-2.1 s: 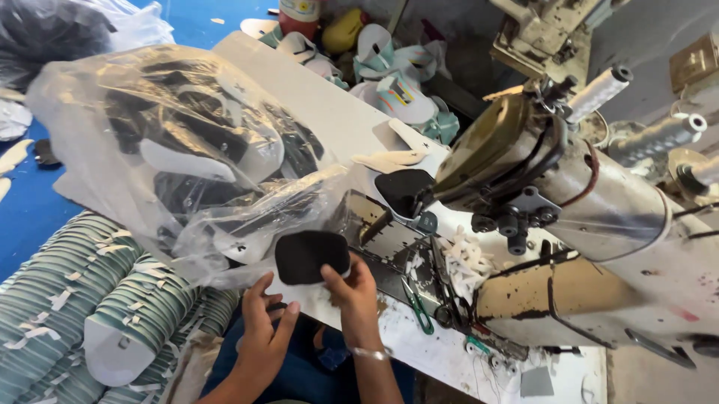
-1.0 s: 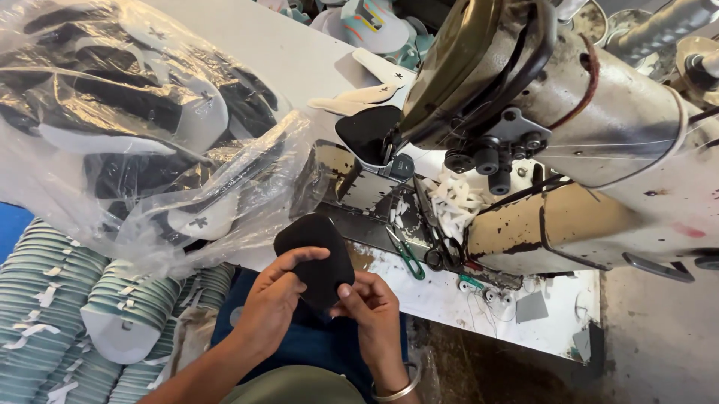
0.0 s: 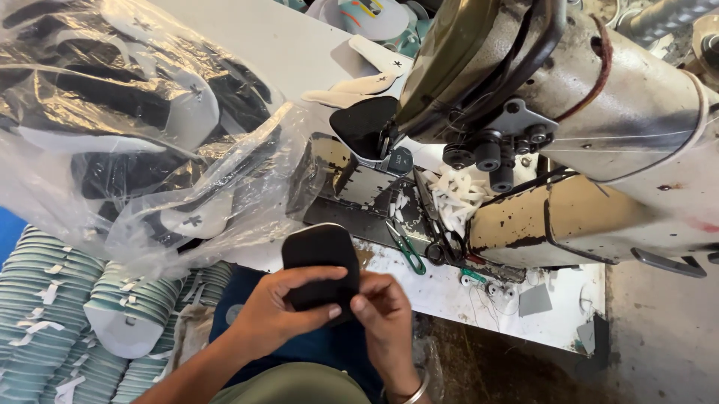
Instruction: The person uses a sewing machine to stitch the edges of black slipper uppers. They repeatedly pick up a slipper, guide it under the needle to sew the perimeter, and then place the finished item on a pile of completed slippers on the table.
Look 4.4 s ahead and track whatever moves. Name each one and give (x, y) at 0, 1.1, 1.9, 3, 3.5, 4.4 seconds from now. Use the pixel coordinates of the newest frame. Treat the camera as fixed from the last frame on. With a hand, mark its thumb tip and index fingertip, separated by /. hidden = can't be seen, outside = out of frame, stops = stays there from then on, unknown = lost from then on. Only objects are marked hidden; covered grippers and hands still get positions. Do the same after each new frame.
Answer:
black padded slipper upper: (321, 269) (346, 174) (345, 143) (337, 174) (344, 149) (353, 136)
clear plastic bag of slipper uppers: (135, 135) (135, 135) (135, 135) (135, 135) (135, 135) (93, 138)
left hand: (331, 311)/(338, 278) (362, 185)/(364, 132) (354, 145)/(374, 100) (346, 187)/(344, 167) (359, 166)/(355, 142) (116, 114)/(112, 80)
right hand: (355, 299)/(356, 284) (377, 181)/(394, 179) (369, 158)/(386, 172) (379, 164)/(396, 177) (384, 181)/(401, 182) (276, 226)/(280, 203)

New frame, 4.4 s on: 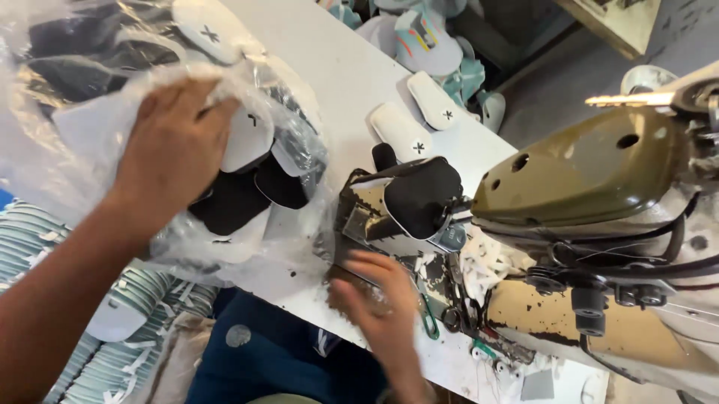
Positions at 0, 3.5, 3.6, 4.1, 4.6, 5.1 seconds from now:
black padded slipper upper: hidden (337, 334) (347, 340) (363, 351) (365, 363) (380, 354)
clear plastic bag of slipper uppers: (169, 129) (221, 168) stops
left hand: (224, 138)/(233, 105) (305, 355)/(330, 316) (311, 364)/(339, 323) outside/(377, 360) outside/(377, 378) outside/(391, 385)

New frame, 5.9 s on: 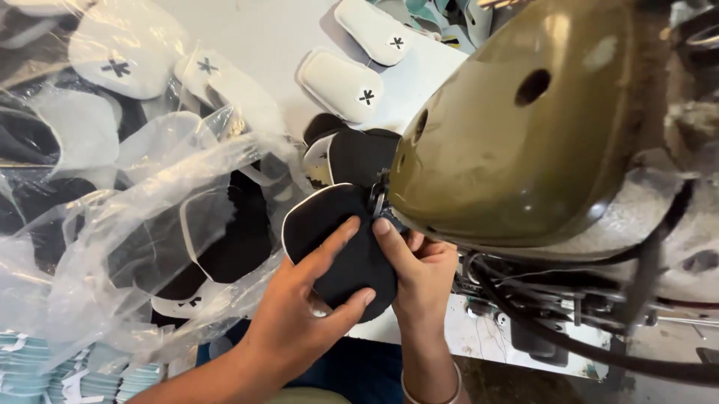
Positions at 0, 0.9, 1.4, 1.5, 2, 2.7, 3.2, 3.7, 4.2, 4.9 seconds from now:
black padded slipper upper: (339, 249) (335, 206) (343, 188) (340, 187) (315, 189) (329, 201) (334, 151) (341, 157) stops
black padded slipper upper: hidden hidden hidden hidden hidden hidden (217, 239) (186, 248) outside outside
left hand: (369, 301)/(354, 223) (336, 263)/(362, 190) (332, 224)/(372, 149) (335, 222)/(358, 142) (307, 216)/(297, 179) (351, 260)/(344, 221) (336, 211)/(348, 172) (219, 270)/(148, 235) outside/(202, 333) outside
right hand: (382, 227)/(413, 250) (372, 259)/(398, 263) (378, 232)/(405, 256) (380, 229)/(404, 255) (380, 230)/(408, 253) (376, 246)/(408, 259) (655, 320)/(707, 349) unknown

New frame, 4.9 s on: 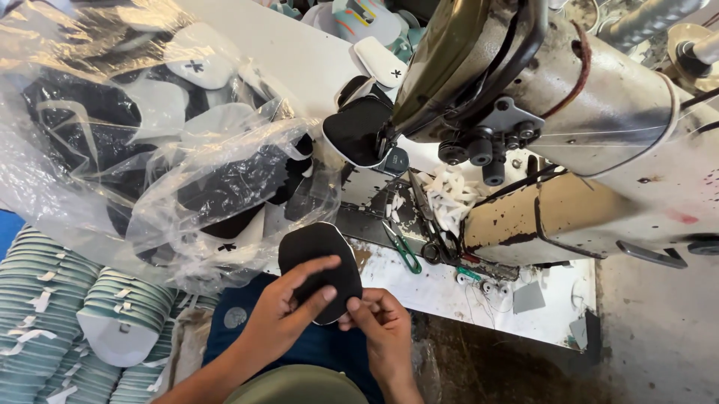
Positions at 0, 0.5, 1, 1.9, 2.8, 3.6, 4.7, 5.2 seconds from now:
black padded slipper upper: (320, 270) (331, 269) (351, 196) (350, 137) (336, 144) (347, 158) (357, 132) (357, 132)
black padded slipper upper: hidden hidden hidden hidden hidden hidden (261, 183) (290, 209)
left hand: (328, 293)/(334, 265) (340, 307)/(351, 262) (373, 225)/(366, 176) (351, 157)/(372, 116) (334, 144)/(328, 124) (361, 177)/(359, 150) (245, 214)/(256, 187) (247, 227)/(264, 205)
right hand: (354, 303)/(351, 297) (362, 285)/(361, 272) (381, 192)/(386, 190) (370, 170)/(386, 183) (380, 163)/(399, 182) (384, 180)/(400, 191) (304, 262)/(311, 241) (347, 292)/(348, 272)

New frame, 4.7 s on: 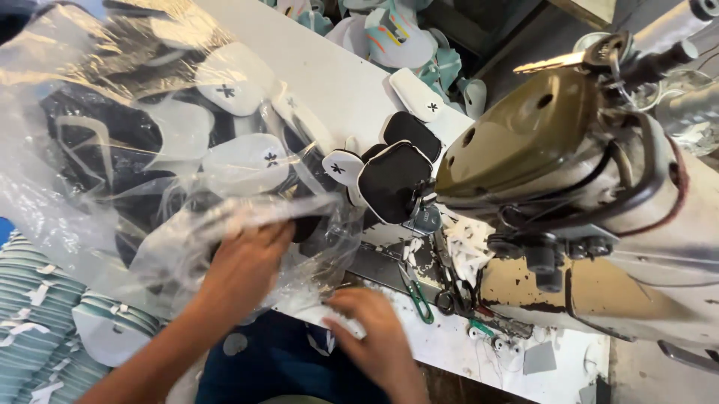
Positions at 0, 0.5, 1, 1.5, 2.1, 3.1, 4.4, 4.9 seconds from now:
black padded slipper upper: (294, 228) (329, 276) (354, 347) (344, 336) (344, 329) (363, 328) (401, 222) (400, 204)
left hand: (276, 260)/(290, 232) (282, 287)/(303, 269) (321, 368)/(338, 340) (338, 363)/(353, 333) (349, 362)/(359, 325) (373, 369)/(384, 324) (413, 272)/(414, 212) (402, 249)/(413, 200)
right hand: (333, 321)/(342, 299) (374, 356)/(375, 330) (371, 372)/(398, 325) (371, 382)/(389, 340) (370, 379)/(377, 350) (392, 333)/(387, 319) (418, 250)/(436, 246) (410, 252)/(426, 258)

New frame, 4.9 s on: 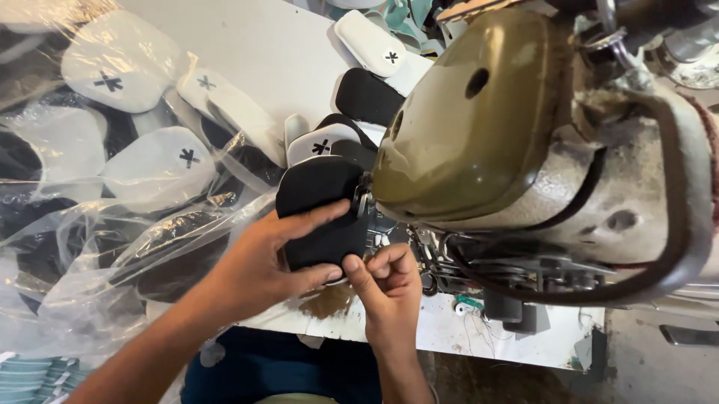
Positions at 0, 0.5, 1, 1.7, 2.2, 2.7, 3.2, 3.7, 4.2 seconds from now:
black padded slipper upper: (322, 215) (320, 179) (287, 199) (313, 231) (323, 174) (321, 195) (321, 195) (349, 196) (336, 169)
left hand: (332, 273)/(341, 204) (326, 235)/(349, 161) (312, 253)/(302, 205) (337, 288)/(332, 253) (334, 229)/(338, 186) (291, 309)/(276, 268) (270, 339)/(273, 309) (351, 181)/(355, 168) (202, 98)/(200, 81)
right hand: (353, 263)/(374, 266) (349, 231)/(377, 250) (353, 243)/(383, 260) (361, 252)/(389, 266) (627, 314)/(665, 341) (372, 296)/(355, 296) outside (582, 176)/(569, 177) (437, 218)/(440, 201)

